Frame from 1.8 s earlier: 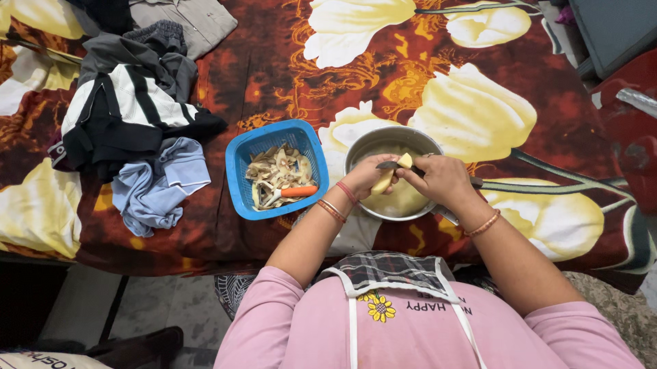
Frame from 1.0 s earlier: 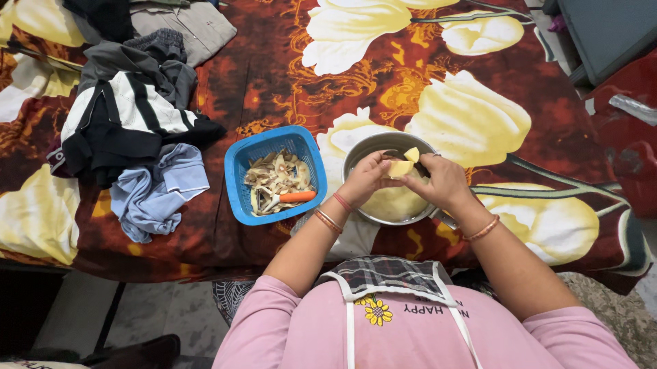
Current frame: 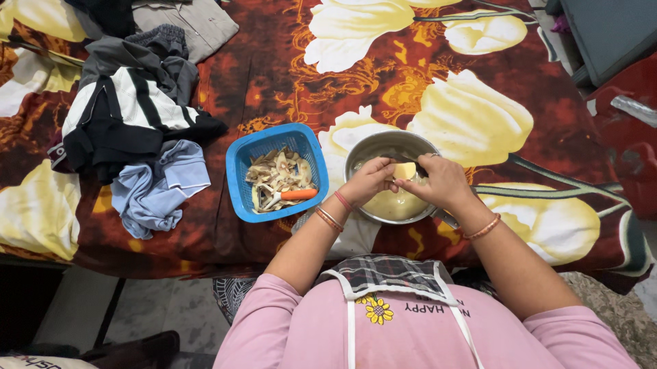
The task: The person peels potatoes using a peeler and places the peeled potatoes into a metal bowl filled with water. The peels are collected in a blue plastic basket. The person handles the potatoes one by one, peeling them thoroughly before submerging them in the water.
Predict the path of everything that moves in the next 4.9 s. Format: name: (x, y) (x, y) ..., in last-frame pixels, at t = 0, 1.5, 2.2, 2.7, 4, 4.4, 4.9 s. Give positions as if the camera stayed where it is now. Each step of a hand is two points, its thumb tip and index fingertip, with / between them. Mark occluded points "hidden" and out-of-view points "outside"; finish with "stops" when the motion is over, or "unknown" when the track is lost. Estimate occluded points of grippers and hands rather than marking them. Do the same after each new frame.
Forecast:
dark-bladed kitchen knife: (415, 165) (407, 170) (411, 160) (410, 163) (410, 160) (428, 151) (433, 143)
large peeled potato: hidden hidden hidden hidden (403, 199) (398, 180) (402, 166)
left hand: (392, 166)/(403, 163) (397, 171)/(408, 160) (371, 175)/(367, 161) (387, 197)/(396, 170) (395, 212)/(388, 182) (391, 187)/(404, 166) (402, 172)/(406, 144)
right hand: (398, 183)/(424, 174) (399, 180)/(411, 177) (410, 164)/(425, 181) (418, 162)/(429, 183) (419, 163)/(424, 183) (424, 173)/(425, 162) (409, 189)/(444, 143)

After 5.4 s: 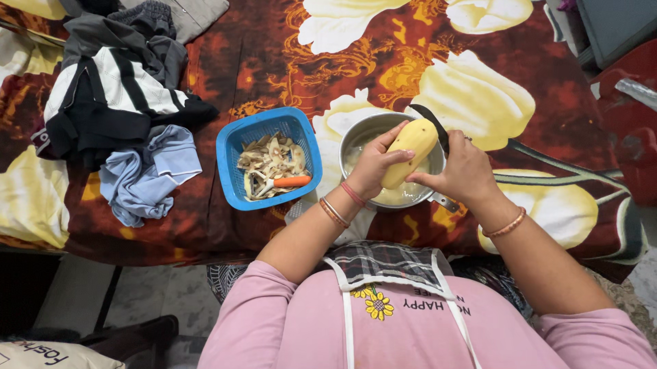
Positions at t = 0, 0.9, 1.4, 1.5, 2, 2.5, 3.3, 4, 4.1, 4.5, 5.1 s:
dark-bladed kitchen knife: (437, 126) (427, 153) (416, 168) (411, 173) (396, 181) (418, 164) (427, 132) (432, 125) (432, 125) (412, 149) (409, 171)
large peeled potato: (410, 152) (409, 146) (403, 148) (398, 150) (395, 149) (394, 143) (389, 150) (405, 158) (406, 158) (403, 149) (401, 151)
left hand: (412, 154)/(412, 123) (411, 140)/(407, 114) (364, 119)/(406, 115) (375, 121)/(405, 116) (380, 125)/(398, 116) (401, 152)/(392, 122) (387, 123)/(392, 127) (404, 139)/(415, 133) (406, 139)/(417, 132) (396, 127)/(402, 128) (392, 132)/(400, 110)
right hand: (409, 181)/(448, 138) (400, 182)/(430, 154) (388, 189)/(415, 163) (388, 191)/(414, 168) (392, 190)/(410, 182) (412, 179)/(430, 174) (402, 177)/(437, 133) (402, 183)/(429, 132) (403, 183)/(429, 135) (400, 181)/(409, 135) (415, 180)/(406, 182)

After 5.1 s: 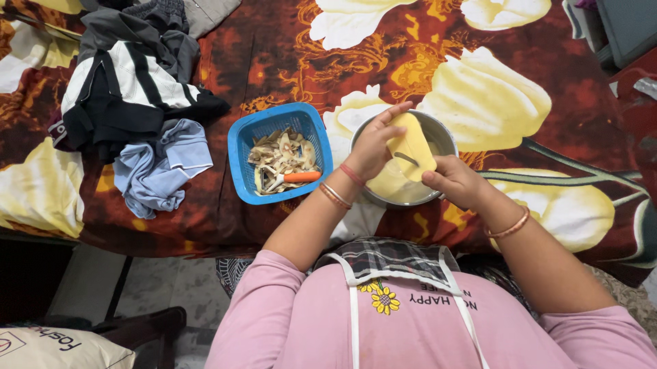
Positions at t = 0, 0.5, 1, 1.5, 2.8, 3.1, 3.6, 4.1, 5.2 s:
dark-bladed kitchen knife: (419, 167) (419, 165) (431, 148) (425, 158) (427, 160) (428, 154) (429, 157) (418, 164) (419, 160)
large peeled potato: (411, 147) (399, 154) (396, 160) (395, 168) (394, 172) (394, 174) (391, 176) (390, 182) (387, 189)
left hand: (402, 127)/(411, 105) (384, 140)/(385, 124) (379, 145)/(385, 134) (382, 149)/(389, 141) (384, 153)/(395, 148) (388, 156)/(398, 151) (389, 156)/(399, 150) (392, 160)/(403, 154) (397, 164)/(408, 156)
right hand: (425, 176)/(415, 178) (428, 165)/(437, 187) (414, 172)/(434, 147) (411, 178)/(438, 168) (415, 169)/(426, 163) (414, 172)/(432, 160) (414, 172)/(430, 160) (417, 168)/(420, 163) (409, 174)/(422, 162)

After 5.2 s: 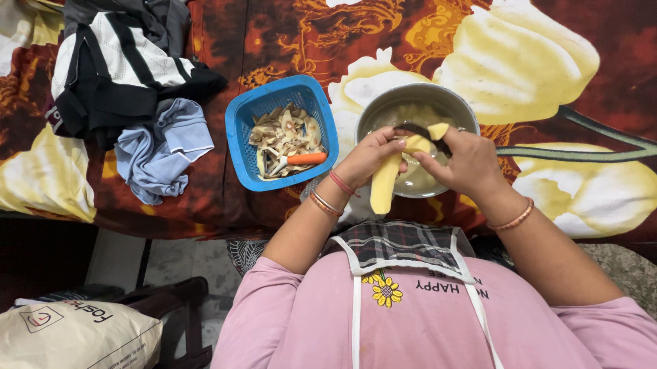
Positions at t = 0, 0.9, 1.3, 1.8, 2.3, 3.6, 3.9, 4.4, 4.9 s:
dark-bladed kitchen knife: (428, 137) (424, 130) (417, 143) (411, 135) (433, 123) (434, 132) (435, 126) (435, 128) (427, 138)
large peeled potato: (393, 169) (391, 176) (390, 176) (392, 157) (410, 131) (415, 133) (416, 138) stops
left hand: (405, 142)/(417, 132) (409, 151)/(425, 138) (409, 151)/(423, 140) (390, 121)/(398, 110) (380, 110)/(385, 98) (391, 131)/(401, 124) (393, 135)/(404, 127) (394, 135)/(406, 128) (396, 137)/(408, 132)
right hand: (416, 154)/(432, 139) (416, 156)/(444, 140) (415, 155)/(441, 154) (422, 135)/(430, 145) (419, 146)/(439, 138) (429, 142)/(433, 136) (423, 148)/(438, 135) (421, 148)/(436, 134) (420, 150)/(433, 144)

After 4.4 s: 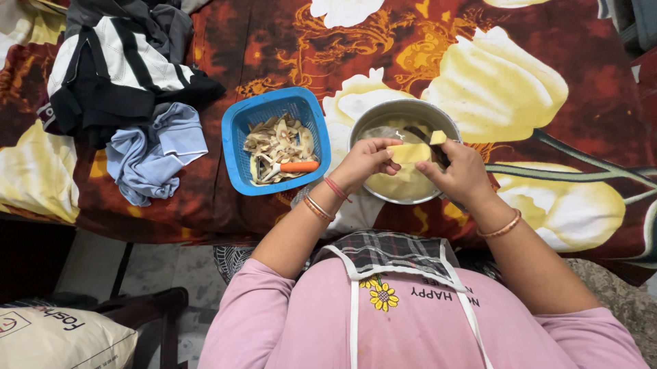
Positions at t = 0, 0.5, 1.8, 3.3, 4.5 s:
dark-bladed kitchen knife: (431, 146) (423, 155) (419, 147) (428, 149) (447, 123)
peeled potato half: hidden hidden hidden (407, 158) (409, 136)
left hand: (390, 150)/(401, 145) (392, 153)/(403, 149) (399, 158)/(412, 151) (393, 154)/(402, 138) (407, 139)/(405, 126)
right hand: (418, 163)/(431, 151) (416, 165)/(428, 161) (406, 175)/(435, 162) (436, 156)/(444, 173) (445, 152)/(439, 139)

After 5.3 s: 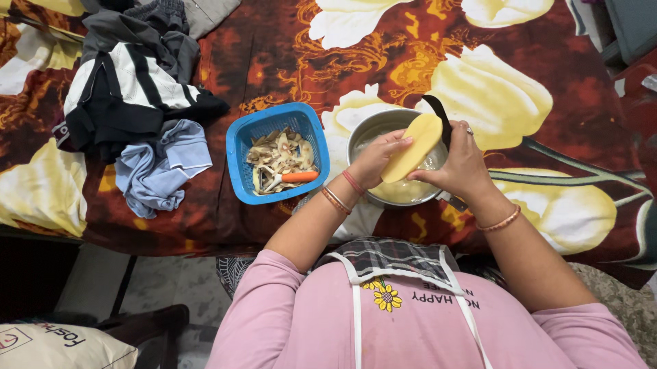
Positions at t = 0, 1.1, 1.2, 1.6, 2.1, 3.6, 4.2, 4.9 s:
dark-bladed kitchen knife: (443, 120) (407, 153) (402, 159) (402, 168) (410, 166) (426, 123) (404, 146) (394, 164)
peeled potato half: (413, 148) (404, 138) (401, 137) (397, 154) (392, 158) (418, 162) (411, 148) (398, 149)
left hand: (409, 138)/(424, 137) (388, 131)/(401, 128) (385, 133)/(398, 128) (390, 144)/(390, 133) (385, 144)/(377, 131) (425, 167)/(419, 125) (418, 148)/(404, 108) (341, 132)/(388, 108)
right hand: (409, 178)/(445, 122) (399, 176)/(419, 161) (399, 176)/(415, 165) (403, 178)/(421, 181) (407, 182)/(424, 176) (409, 208)/(432, 130) (403, 194)/(409, 151) (393, 192)/(400, 178)

